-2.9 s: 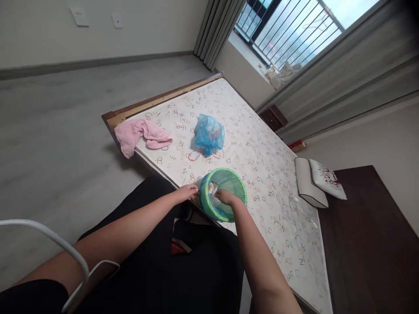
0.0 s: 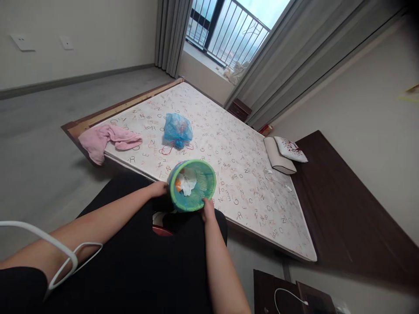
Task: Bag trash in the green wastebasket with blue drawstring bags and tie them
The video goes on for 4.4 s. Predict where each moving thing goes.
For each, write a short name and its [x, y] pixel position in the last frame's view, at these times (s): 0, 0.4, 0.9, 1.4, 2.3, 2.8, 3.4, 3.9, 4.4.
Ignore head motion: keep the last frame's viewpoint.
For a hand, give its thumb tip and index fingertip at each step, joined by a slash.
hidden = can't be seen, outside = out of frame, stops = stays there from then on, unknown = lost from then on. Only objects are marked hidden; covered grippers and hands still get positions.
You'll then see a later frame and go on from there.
green mesh wastebasket: [192, 185] [188, 190] [187, 191] [182, 192] [180, 187] [178, 188] [179, 193] [186, 189] [185, 195]
blue drawstring trash bag: [192, 185] [189, 191] [187, 191] [183, 194] [179, 188] [178, 188] [179, 193] [184, 189] [183, 195]
left hand: [170, 190]/[169, 187] [169, 172]/[167, 174] [167, 169]/[164, 171] [158, 180]/[157, 177] [170, 166]/[170, 162] [173, 162]/[171, 152] [177, 174]/[178, 167] [160, 164]/[160, 156] [170, 174]/[166, 177]
right hand: [202, 196]/[203, 192] [205, 197]/[205, 193] [204, 197]/[204, 192] [203, 197]/[202, 192] [200, 196]/[200, 190] [196, 198]/[197, 191] [202, 194]/[203, 192] [217, 188]/[219, 183] [211, 188]/[211, 195]

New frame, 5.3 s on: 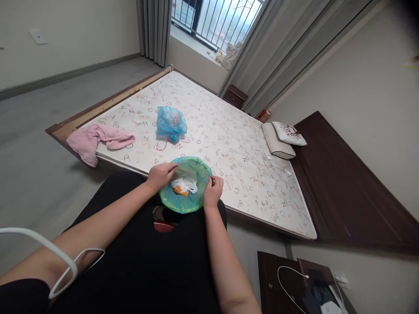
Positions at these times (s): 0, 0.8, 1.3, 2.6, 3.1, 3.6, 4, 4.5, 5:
green mesh wastebasket: [185, 186] [206, 172] stops
blue drawstring trash bag: [185, 185] [189, 189] [197, 185] [203, 179] [203, 184] [194, 171] [197, 165] [203, 165] [215, 177]
left hand: [175, 169]/[178, 166] [181, 176]/[182, 177] [181, 183]/[181, 183] [196, 155]/[195, 148] [212, 170]/[212, 163] [207, 144]/[210, 134] [209, 136]/[212, 127] [210, 133]/[209, 121] [221, 140]/[226, 125]
right hand: [210, 179]/[208, 178] [208, 178]/[208, 177] [195, 189]/[191, 187] [231, 171]/[228, 172] [214, 182]/[210, 174] [203, 177]/[198, 173] [189, 185]/[207, 157] [196, 180]/[211, 157] [201, 165]/[198, 160]

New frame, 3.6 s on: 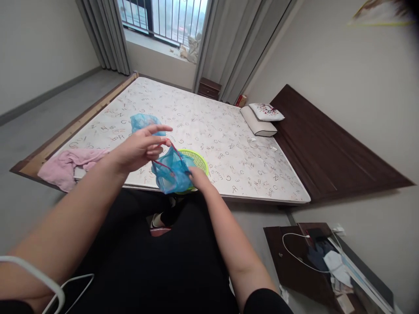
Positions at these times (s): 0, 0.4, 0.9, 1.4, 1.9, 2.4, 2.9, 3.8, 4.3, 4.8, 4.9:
blue drawstring trash bag: [173, 171] [172, 165] [178, 163] [194, 171] [191, 171] [190, 177] [188, 181] [188, 169] [193, 172] [189, 171] [188, 176]
left hand: [169, 142]/[172, 132] [169, 134]/[172, 125] [168, 131]/[165, 120] [182, 135]/[182, 120] [190, 145]/[187, 137] [188, 156]/[183, 152] [187, 173]/[182, 154] unknown
right hand: [188, 175]/[182, 173] [172, 186]/[185, 155] [177, 180]/[188, 154] [180, 163]/[176, 160] [178, 165]/[189, 145] [198, 166]/[202, 160] [188, 164]/[189, 170] [238, 162]/[238, 167] [233, 162]/[229, 164] [172, 169]/[175, 164] [170, 181]/[173, 174]

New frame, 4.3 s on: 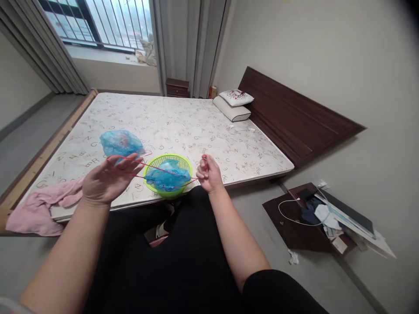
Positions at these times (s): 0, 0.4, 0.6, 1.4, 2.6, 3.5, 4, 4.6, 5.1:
left hand: [110, 161]/[116, 161] [130, 152]/[139, 147] [129, 154]/[138, 145] [158, 175]/[165, 179] unknown
right hand: [205, 155]/[203, 158] [147, 179]/[152, 173] [150, 191]/[152, 184] [172, 160]/[175, 163] [175, 159]/[182, 163] [173, 184]/[174, 185] [164, 189]/[162, 186] [165, 169]/[161, 178] [172, 179]/[171, 165]

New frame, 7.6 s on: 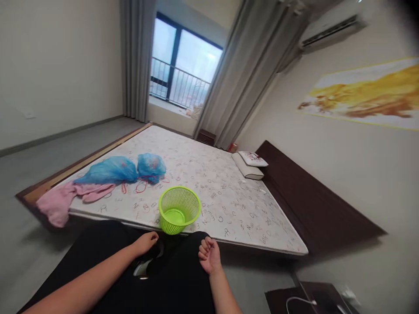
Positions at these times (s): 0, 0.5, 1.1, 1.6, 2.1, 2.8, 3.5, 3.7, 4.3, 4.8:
green mesh wastebasket: [179, 210] [179, 210] [179, 210] [179, 210] [178, 208] [173, 198] stops
left hand: [161, 242]/[158, 242] [155, 248]/[155, 248] unknown

